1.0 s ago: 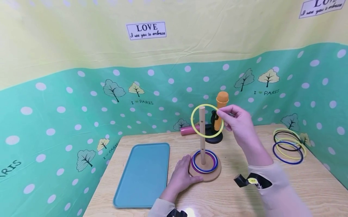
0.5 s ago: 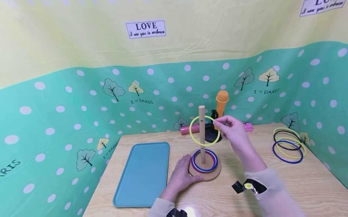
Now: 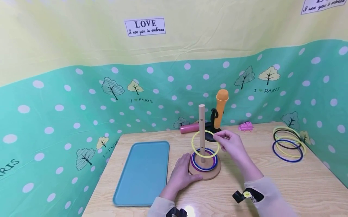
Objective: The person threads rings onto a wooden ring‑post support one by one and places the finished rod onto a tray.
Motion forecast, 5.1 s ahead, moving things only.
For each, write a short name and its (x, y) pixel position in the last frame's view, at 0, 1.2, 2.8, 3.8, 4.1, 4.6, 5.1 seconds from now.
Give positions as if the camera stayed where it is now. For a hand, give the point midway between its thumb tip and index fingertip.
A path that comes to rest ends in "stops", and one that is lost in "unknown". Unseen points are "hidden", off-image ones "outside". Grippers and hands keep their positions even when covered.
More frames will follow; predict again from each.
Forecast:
yellow plastic ring: (206, 144) (204, 159) stops
right hand: (213, 136) (211, 152) (230, 145) (272, 138) (281, 136) (287, 133) (284, 138)

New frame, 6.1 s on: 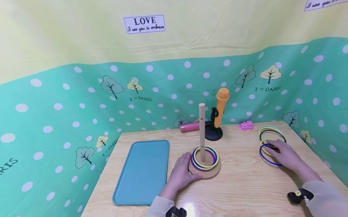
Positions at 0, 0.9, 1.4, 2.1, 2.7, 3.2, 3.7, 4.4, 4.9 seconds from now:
dark blue plastic ring: (274, 155) (254, 166) (252, 169) (249, 168) (239, 156) (232, 142) (231, 135) (221, 125) (209, 117)
yellow plastic ring: (274, 153) (250, 157) (245, 161) stops
black plastic ring: (273, 140) (246, 148) (243, 150) stops
yellow plastic ring: (272, 137) (245, 143) (243, 146) stops
light blue plastic ring: (271, 134) (259, 136) stops
right hand: (267, 145) (244, 154) (242, 159) (242, 158) (242, 150) (241, 135) (241, 126) (233, 116) (223, 111)

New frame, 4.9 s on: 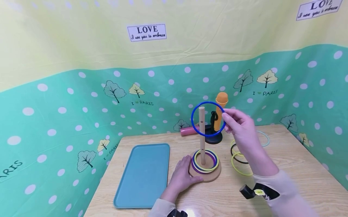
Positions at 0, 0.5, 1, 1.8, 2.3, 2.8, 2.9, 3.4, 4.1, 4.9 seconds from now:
dark blue plastic ring: (209, 119) (204, 120) (206, 128) (208, 142) (207, 151) (207, 157) (207, 157) (206, 159) stops
right hand: (221, 113) (216, 116) (216, 124) (217, 138) (215, 146) (214, 151) (214, 152) (214, 154) (214, 153) (228, 148)

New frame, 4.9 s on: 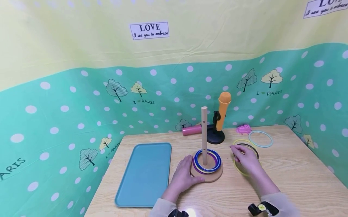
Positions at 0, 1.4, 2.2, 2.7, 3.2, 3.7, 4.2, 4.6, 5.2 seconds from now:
yellow plastic ring: (247, 165) (247, 165) (247, 165) (248, 165) (250, 166) (251, 165) (249, 155) (245, 142) (239, 130)
right hand: (230, 148) (260, 153) (257, 157) (256, 158) (257, 159) (258, 158) (258, 149) (257, 138) (251, 125)

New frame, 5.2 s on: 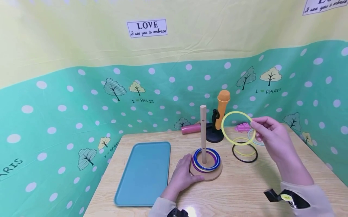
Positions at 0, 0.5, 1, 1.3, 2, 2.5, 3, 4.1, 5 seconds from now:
yellow plastic ring: (238, 128) (230, 121) (217, 118) (211, 119) (206, 126) (207, 137) (208, 144) (208, 156) (207, 159)
right hand: (250, 123) (242, 115) (230, 112) (223, 113) (216, 121) (217, 131) (218, 139) (215, 151) (215, 153)

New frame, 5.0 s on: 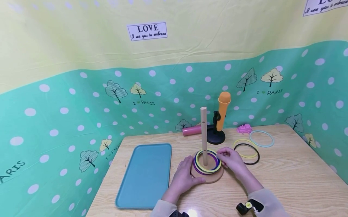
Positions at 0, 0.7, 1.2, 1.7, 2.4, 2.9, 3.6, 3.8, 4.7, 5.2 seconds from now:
black plastic ring: (247, 154) (247, 154) (247, 154) (247, 154) (247, 154) (247, 154) (246, 155) (247, 156) (249, 152) (247, 146)
right hand: (216, 155) (223, 151) (238, 145) (252, 144) (260, 148) (258, 151) (258, 152) (258, 152) (260, 150) (259, 143)

